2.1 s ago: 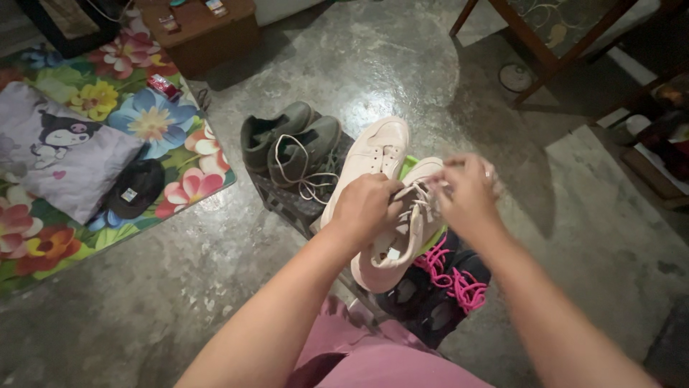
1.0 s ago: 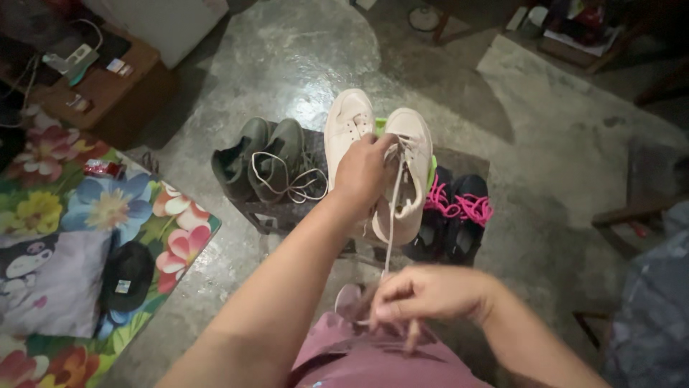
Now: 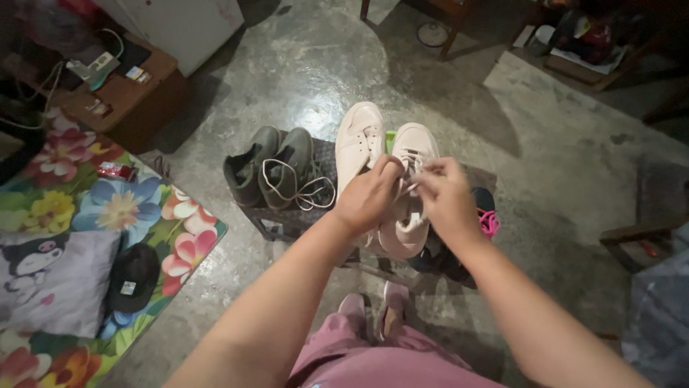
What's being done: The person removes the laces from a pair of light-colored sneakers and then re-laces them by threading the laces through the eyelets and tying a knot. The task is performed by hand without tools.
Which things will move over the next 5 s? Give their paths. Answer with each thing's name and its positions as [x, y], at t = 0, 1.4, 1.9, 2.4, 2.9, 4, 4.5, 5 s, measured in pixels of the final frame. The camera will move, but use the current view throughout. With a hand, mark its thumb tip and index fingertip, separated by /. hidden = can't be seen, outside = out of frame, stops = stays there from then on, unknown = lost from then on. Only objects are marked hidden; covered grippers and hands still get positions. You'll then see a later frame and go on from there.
cream shoelace: [412, 170] [431, 171] [421, 169] [419, 167] [410, 167] [398, 164] [402, 170] [442, 235]
left hand: [397, 189]/[399, 175] [413, 190]/[407, 170] [420, 201]/[430, 180] [413, 206]/[430, 178] [401, 183]/[395, 174] [400, 184]/[384, 166] [400, 184]/[389, 165] [402, 193]/[407, 164]
right hand: [422, 186]/[416, 177] [471, 160]/[467, 151] [434, 174]/[430, 167] [437, 177]/[433, 169] [421, 164]/[421, 158] [409, 163]/[390, 152] [404, 182]/[406, 179] [570, 339]/[547, 344]

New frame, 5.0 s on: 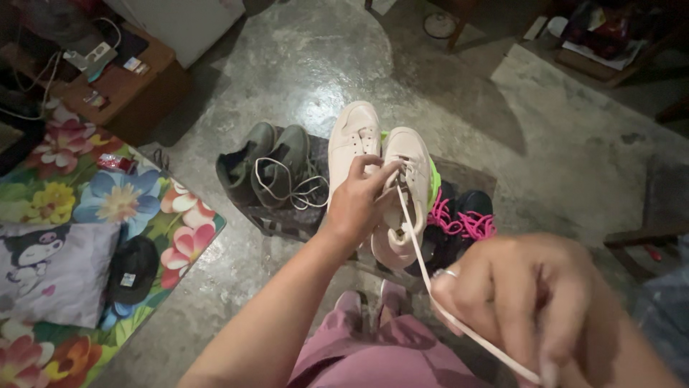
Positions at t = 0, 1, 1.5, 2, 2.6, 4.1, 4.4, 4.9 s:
laced cream sneaker: [404, 197] [402, 202] [416, 205] [423, 201] [421, 195] [418, 198] [417, 196] [409, 200]
cream shoelace: [419, 253] [419, 185] [440, 190] [498, 172] [444, 177] [435, 176] [434, 174] [426, 182]
left hand: [393, 196]/[399, 167] [388, 210]/[391, 200] [400, 205]/[392, 200] [406, 202]/[407, 188] [445, 194]/[439, 186] [429, 197]/[434, 190] [420, 189]/[422, 181] [418, 203]/[404, 192]
right hand: [543, 378]/[520, 378] [443, 169]/[441, 180] [493, 167]/[487, 178] [643, 156]/[629, 162] [449, 186]/[454, 181] [439, 194]/[437, 188] [434, 189]/[432, 182] [420, 196]/[422, 202]

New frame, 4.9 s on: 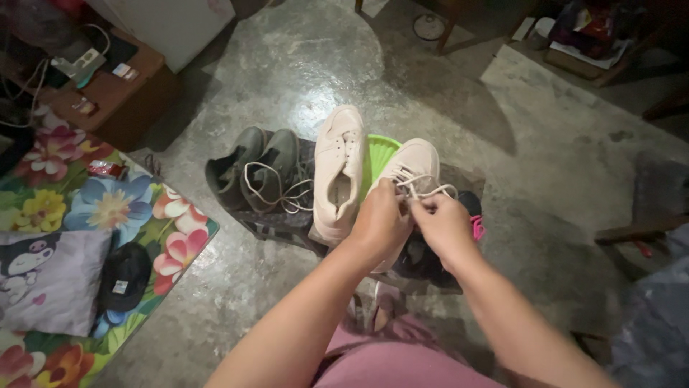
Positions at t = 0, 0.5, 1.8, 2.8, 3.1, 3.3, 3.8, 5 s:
cream shoelace: [418, 186] [387, 171] [406, 172] [408, 186] [398, 177] [402, 165] [413, 194] [391, 175]
left hand: [410, 208]/[395, 196] [323, 103]/[337, 110] [405, 191]/[406, 188] [382, 211]/[375, 192] [390, 193]/[386, 203] [379, 178]/[377, 172] [382, 186]/[378, 182] [381, 183]/[376, 178]
right hand: [411, 200]/[414, 206] [416, 191]/[423, 201] [427, 189]/[423, 188] [549, 138]/[575, 120] [403, 201]/[390, 184] [450, 156]/[429, 164] [469, 122]/[458, 125] [388, 187]/[393, 184]

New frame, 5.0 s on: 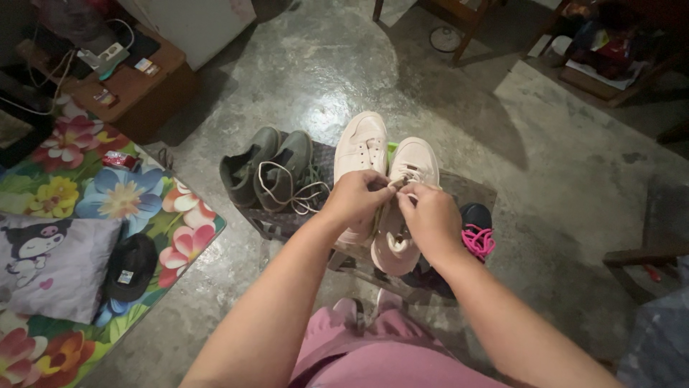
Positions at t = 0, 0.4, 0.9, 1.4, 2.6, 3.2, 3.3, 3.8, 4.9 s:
cream shoelace: [404, 182] [407, 185] [406, 180] [407, 170] [410, 183] [410, 183] [410, 183] [410, 183] [423, 169]
left hand: [392, 191]/[387, 185] [396, 194]/[393, 185] [397, 181]/[394, 176] [392, 179]/[393, 173] [394, 210]/[401, 177] [399, 202]/[402, 188] [396, 203]/[401, 189] [398, 208]/[393, 186] [453, 126]/[465, 108]
right hand: [399, 194]/[404, 192] [403, 192]/[407, 189] [407, 190]/[403, 186] [404, 185]/[401, 180] [424, 212]/[425, 181] [417, 202]/[414, 195] [416, 203]/[416, 196] [418, 212]/[434, 195] [423, 145]/[419, 142]

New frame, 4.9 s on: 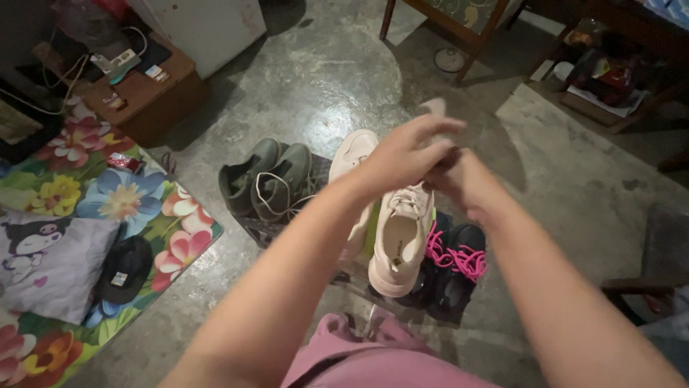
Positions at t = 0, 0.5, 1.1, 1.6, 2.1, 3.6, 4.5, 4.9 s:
cream shoelace: [413, 189] [420, 179] [405, 203] [407, 201] [416, 196] [412, 200] [412, 201] [420, 207]
left hand: [446, 147]/[458, 130] [422, 134]/[437, 146] [325, 184]/[324, 172] [377, 201]/[375, 198] [399, 156]/[407, 172] [406, 196]/[408, 184] [392, 191]/[391, 188] [408, 192]/[404, 187]
right hand: [417, 164]/[414, 161] [427, 159]/[428, 141] [487, 236]/[471, 218] [432, 221]/[431, 216] [458, 171]/[438, 183] [425, 188]/[417, 189] [429, 201]/[418, 205] [433, 182]/[430, 198]

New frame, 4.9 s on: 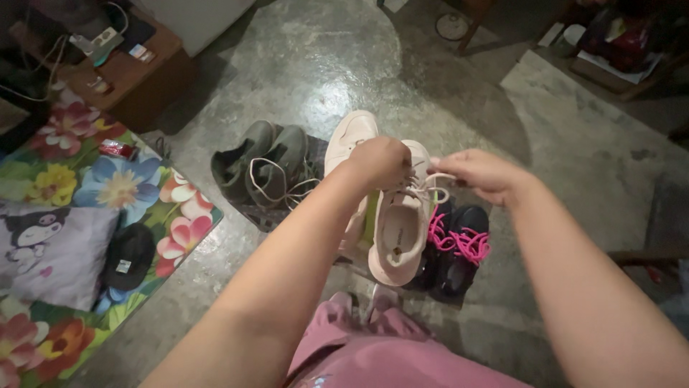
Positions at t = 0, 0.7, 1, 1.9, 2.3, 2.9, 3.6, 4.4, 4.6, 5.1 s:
unlaced cream sneaker: [349, 178] [353, 182] [357, 185] [358, 185] [353, 188] [365, 187] [371, 202] stops
loose cream shoelace: [280, 184] [280, 184] [280, 184] [280, 184] [280, 184] [280, 184] [282, 179] [266, 167] [272, 170] [407, 109]
left hand: [408, 173]/[404, 167] [354, 172]/[341, 154] [340, 202]/[343, 167] [358, 203]/[365, 199] [345, 195]/[344, 156] [325, 180]/[327, 159] [267, 184]/[274, 177] [255, 139]/[251, 141] [302, 143]/[309, 148] [238, 26]/[248, 43]
right hand: [433, 161]/[430, 178] [437, 197]/[428, 184] [448, 169]/[436, 157] [468, 167]/[462, 162] [366, 207]/[369, 164] [360, 187]/[355, 178] [425, 194]/[430, 176] [374, 170]/[378, 148] [330, 151]/[342, 127] [605, 197]/[604, 211]

